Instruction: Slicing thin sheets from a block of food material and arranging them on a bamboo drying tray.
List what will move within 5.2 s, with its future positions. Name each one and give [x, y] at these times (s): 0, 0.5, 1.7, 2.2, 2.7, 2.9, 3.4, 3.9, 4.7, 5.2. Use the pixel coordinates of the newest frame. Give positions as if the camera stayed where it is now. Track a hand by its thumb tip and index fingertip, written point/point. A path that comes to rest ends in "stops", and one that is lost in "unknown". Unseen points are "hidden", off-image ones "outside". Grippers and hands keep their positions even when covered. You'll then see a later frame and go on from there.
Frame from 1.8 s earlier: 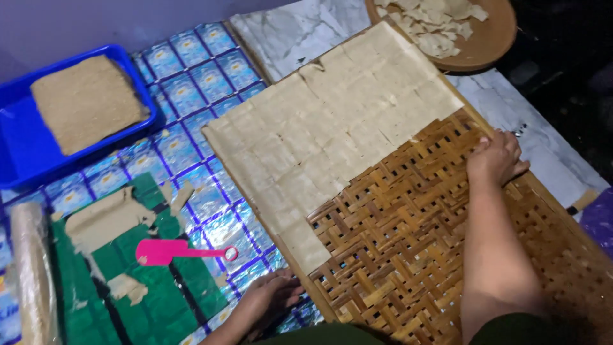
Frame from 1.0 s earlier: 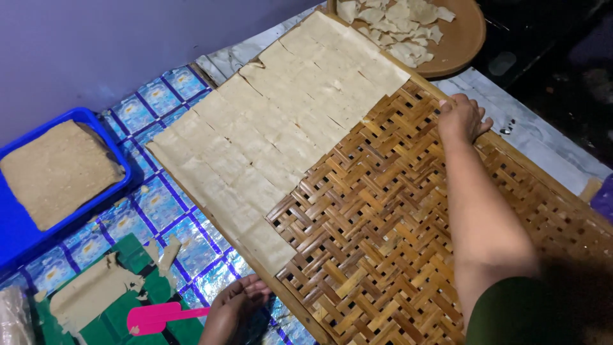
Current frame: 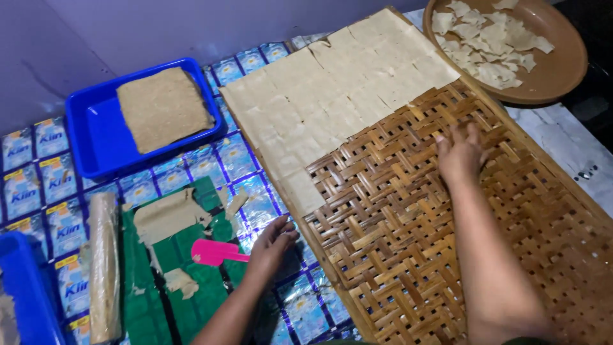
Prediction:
pink plastic spatula: [222, 253] [182, 251] [149, 252] [108, 256] [145, 253] [157, 237] [174, 180] [154, 192] [164, 224] [177, 247]
plastic-wrapped rolling pin: [104, 266] [104, 266] [104, 266] [104, 266] [104, 266] [104, 266] [104, 266] [104, 266] [104, 266] [86, 246]
thin piece of dough: [170, 217] [170, 217] [170, 217] [170, 217] [170, 217] [170, 217] [170, 217] [138, 218] [78, 246] [35, 262]
left hand: [286, 238]/[287, 221] [143, 287]/[137, 267] [97, 319]/[88, 298] [91, 320]/[84, 301] [89, 320]/[85, 300] [89, 319]/[87, 300] [90, 317]/[88, 297] [93, 316]/[92, 297] [89, 321]/[87, 301] [83, 293]/[41, 275]
right hand: [439, 144]/[445, 138] [234, 257]/[230, 239] [181, 253]/[177, 245] [143, 259]/[133, 248] [173, 247]/[172, 237] [183, 232]/[181, 226] [191, 182]/[190, 180] [172, 189]/[166, 188] [182, 242]/[155, 226] [191, 265]/[167, 249]

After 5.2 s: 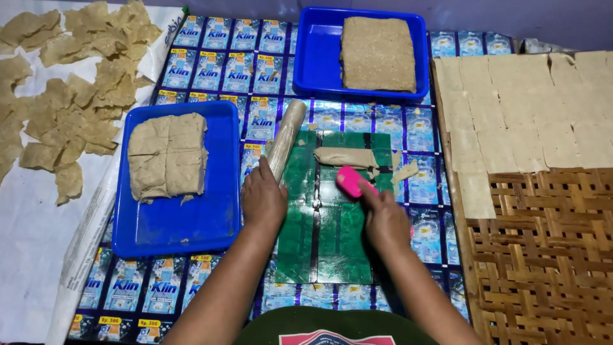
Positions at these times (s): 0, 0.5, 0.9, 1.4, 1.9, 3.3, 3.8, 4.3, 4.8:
pink plastic spatula: [359, 188] [345, 228] stops
plastic-wrapped rolling pin: [281, 151] [343, 165] [346, 156] [348, 160] [349, 167] [345, 178] [345, 201] [343, 199] [342, 188]
thin piece of dough: [346, 157] [346, 157] [346, 157] [346, 157] [350, 148] [348, 157] [347, 178] [345, 170] [344, 170]
left hand: [281, 189]/[263, 160] [315, 183]/[328, 153] [330, 135]/[324, 140] [320, 135]/[317, 136] [327, 148]/[325, 131] [323, 169]/[321, 149] [316, 209]/[314, 185] [318, 204]/[313, 177] [320, 201]/[316, 175]
right hand: [373, 209]/[358, 186] [375, 151]/[380, 146] [371, 136]/[381, 146] [375, 137]/[380, 140] [372, 153]/[385, 134] [366, 173]/[381, 148] [368, 211]/[381, 181] [361, 210]/[382, 177] [369, 206]/[365, 177]

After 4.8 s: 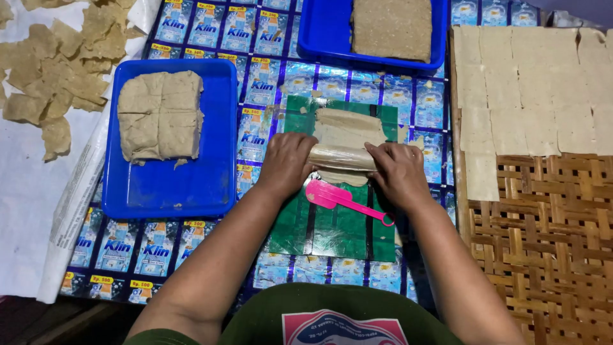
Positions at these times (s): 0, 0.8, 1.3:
plastic-wrapped rolling pin: [342, 158] [341, 151] [347, 127]
thin piece of dough: [348, 137] [342, 134] [344, 150]
left hand: [318, 171]/[316, 143] [321, 126]/[316, 104] [322, 81]/[307, 50]
right hand: [369, 177]/[367, 147] [367, 136]/[376, 112] [377, 81]/[397, 57]

